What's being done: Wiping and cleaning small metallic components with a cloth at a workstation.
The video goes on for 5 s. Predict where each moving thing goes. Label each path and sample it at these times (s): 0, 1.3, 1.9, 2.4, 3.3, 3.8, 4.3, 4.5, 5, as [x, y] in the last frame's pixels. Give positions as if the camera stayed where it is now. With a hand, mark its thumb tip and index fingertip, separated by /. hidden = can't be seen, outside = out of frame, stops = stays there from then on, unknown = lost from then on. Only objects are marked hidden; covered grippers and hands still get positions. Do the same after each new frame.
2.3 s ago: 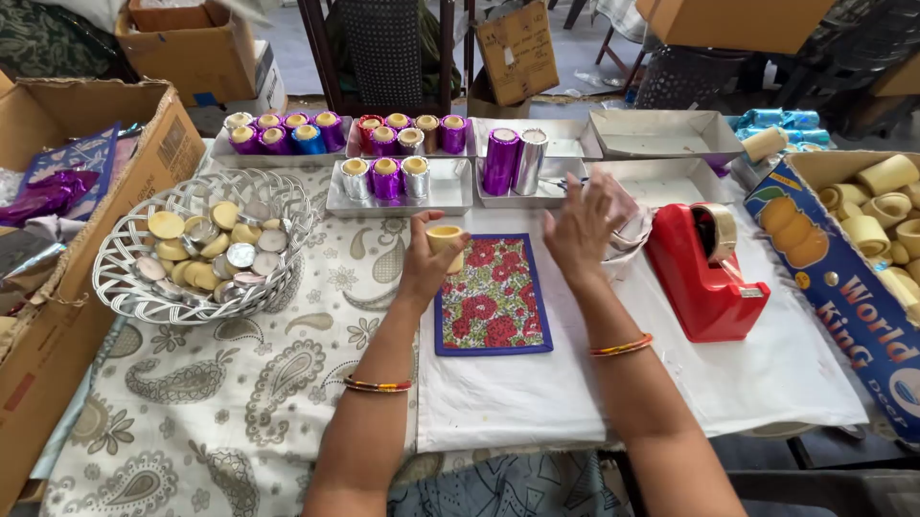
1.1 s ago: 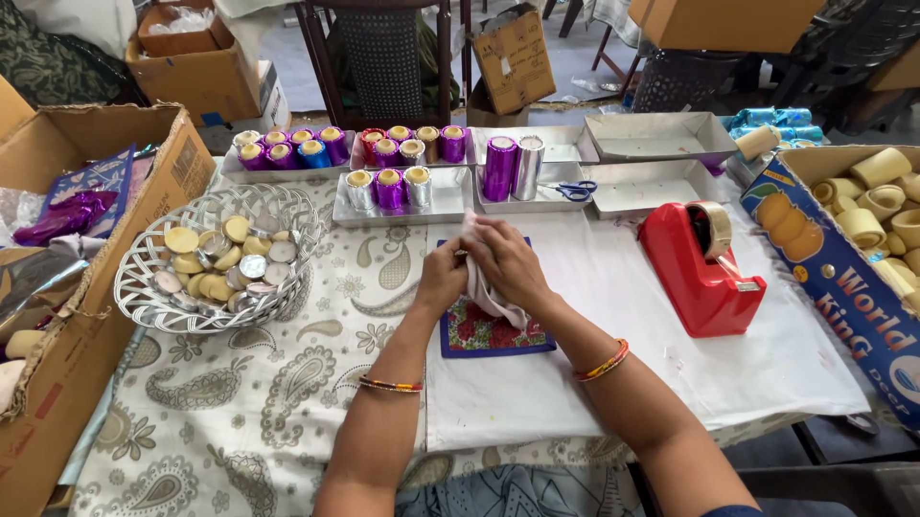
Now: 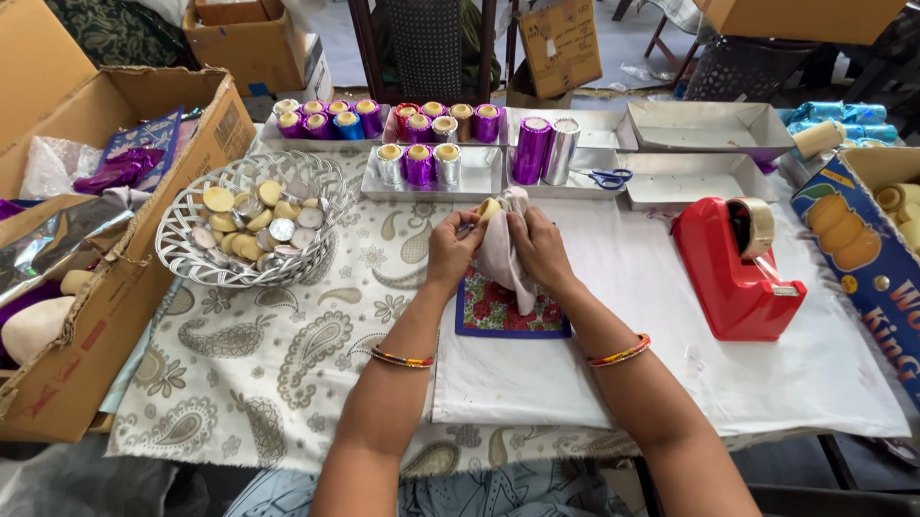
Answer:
right hand: [510, 215]/[515, 222] [493, 245]/[496, 216] [495, 258]/[495, 204] [499, 249]/[502, 219] [494, 262]/[492, 209] [488, 258]/[494, 203] [494, 257]/[493, 210] stops

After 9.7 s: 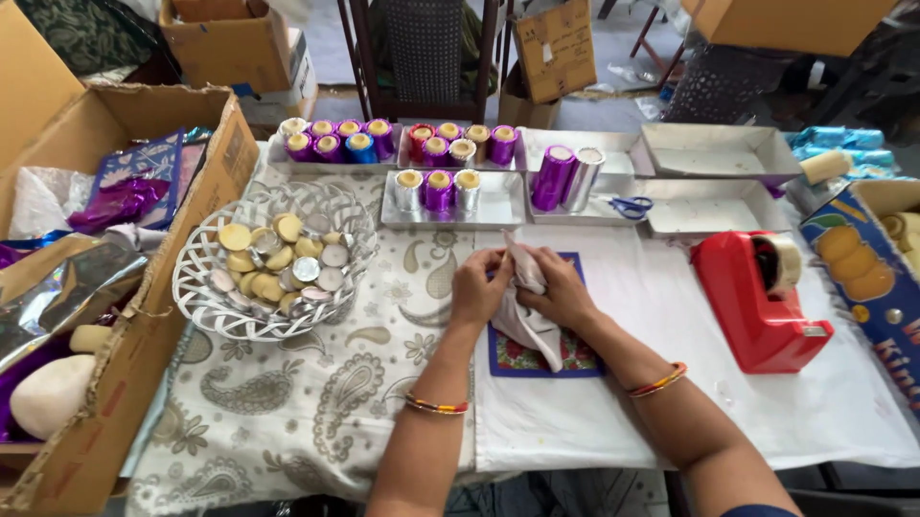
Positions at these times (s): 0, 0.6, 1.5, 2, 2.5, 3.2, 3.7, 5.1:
pale pink wiping cloth: [525, 307] [519, 308] [517, 314] [519, 311] [516, 310] [519, 314] [520, 313] [514, 291]
left hand: [511, 256]/[506, 260] [505, 260]/[497, 262] [504, 262]/[501, 258] [502, 263]/[499, 264] [499, 261]/[500, 265] [500, 259]/[497, 267] [500, 264]/[491, 267] [489, 239]/[493, 246]
right hand: [521, 294]/[519, 243] [513, 298]/[513, 245] [510, 293]/[515, 254] [511, 293]/[516, 261] [509, 292]/[511, 249] [507, 280]/[521, 247] [508, 282]/[527, 264] [504, 272]/[514, 238]

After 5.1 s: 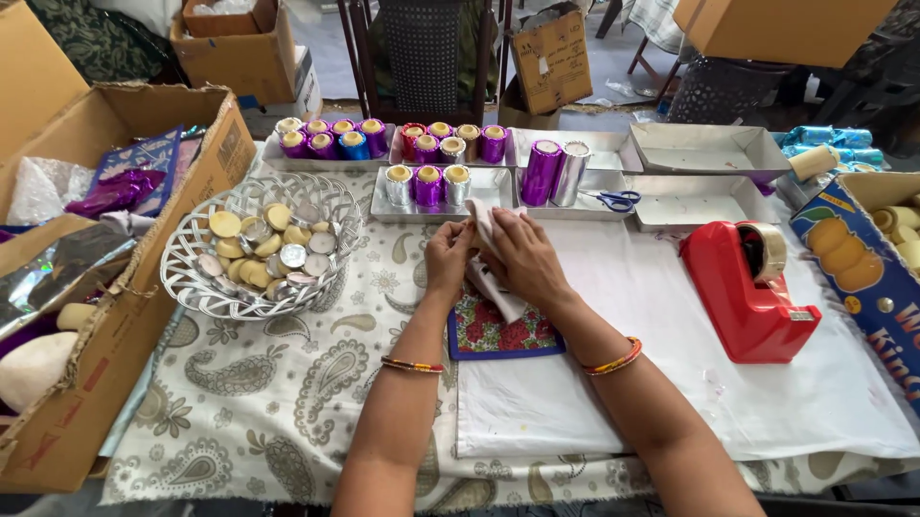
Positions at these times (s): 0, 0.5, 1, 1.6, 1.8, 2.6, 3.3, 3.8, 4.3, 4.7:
left hand: [470, 223]/[474, 230] [491, 234]/[491, 238] [489, 235]/[490, 242] [489, 235]/[489, 240] [485, 231]/[487, 236] [492, 231]/[490, 237] [485, 229]/[485, 235] [477, 226]/[479, 232] [480, 227]/[484, 230] [485, 230]/[487, 239]

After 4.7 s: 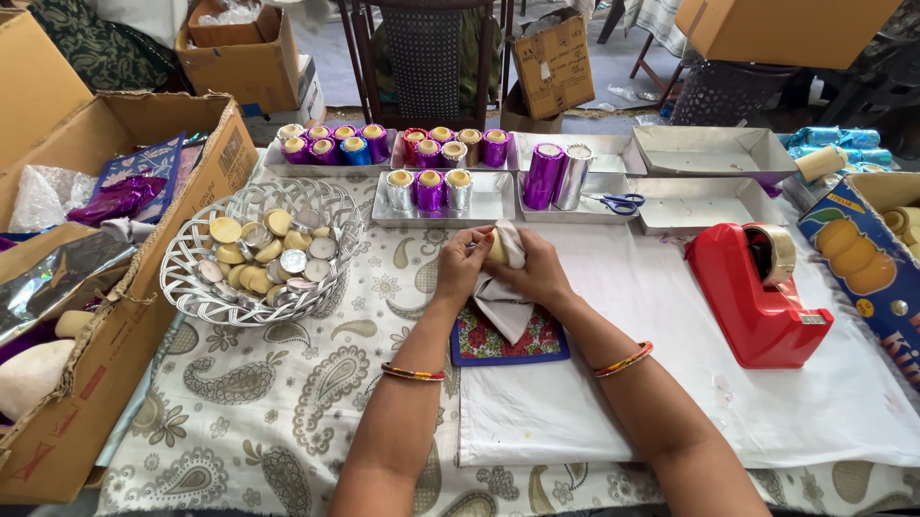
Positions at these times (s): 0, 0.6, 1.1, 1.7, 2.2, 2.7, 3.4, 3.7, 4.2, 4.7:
left hand: [490, 234]/[493, 243] [490, 236]/[492, 242] [493, 235]/[494, 237] [475, 227]/[485, 237] [470, 225]/[480, 235] [492, 235]/[468, 214] [489, 235]/[488, 225] [484, 232]/[489, 226] [463, 225]/[476, 232] [463, 224]/[478, 229]
right hand: [486, 265]/[502, 229] [491, 269]/[499, 223] [487, 264]/[500, 223] [495, 268]/[489, 232] [498, 270]/[492, 233] [501, 245]/[507, 233] [496, 249]/[509, 232] [494, 249]/[511, 234] [486, 255]/[504, 232] [482, 267]/[495, 222]

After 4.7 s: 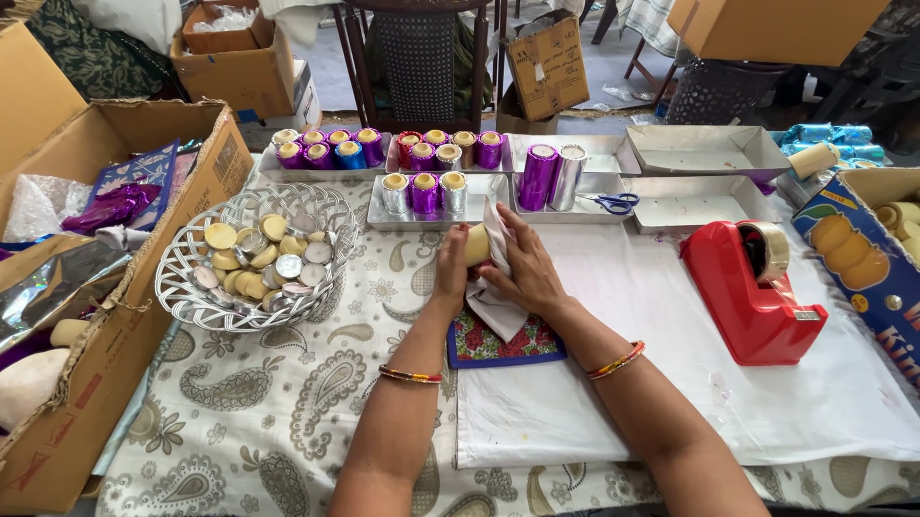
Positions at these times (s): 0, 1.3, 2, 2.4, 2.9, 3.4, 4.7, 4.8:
cream hollow cylinder: [477, 244] [498, 257] [503, 246] [504, 248] [482, 241] [486, 255] [479, 244] [479, 243]
pale pink wiping cloth: [496, 289] [501, 305] [505, 300] [501, 301] [493, 297] [500, 306] stops
left hand: [461, 226]/[476, 231] [495, 241]/[480, 244] [500, 241]/[490, 238] [504, 246]/[501, 248] [485, 237]/[470, 214] [496, 244]/[485, 222] [460, 224]/[483, 233] [457, 225]/[474, 228]
right hand: [480, 269]/[494, 223] [513, 235]/[504, 242] [520, 230]/[512, 233] [524, 227]/[507, 230] [497, 249]/[498, 217] [501, 244]/[497, 224] [487, 259]/[495, 225] [487, 257]/[491, 222]

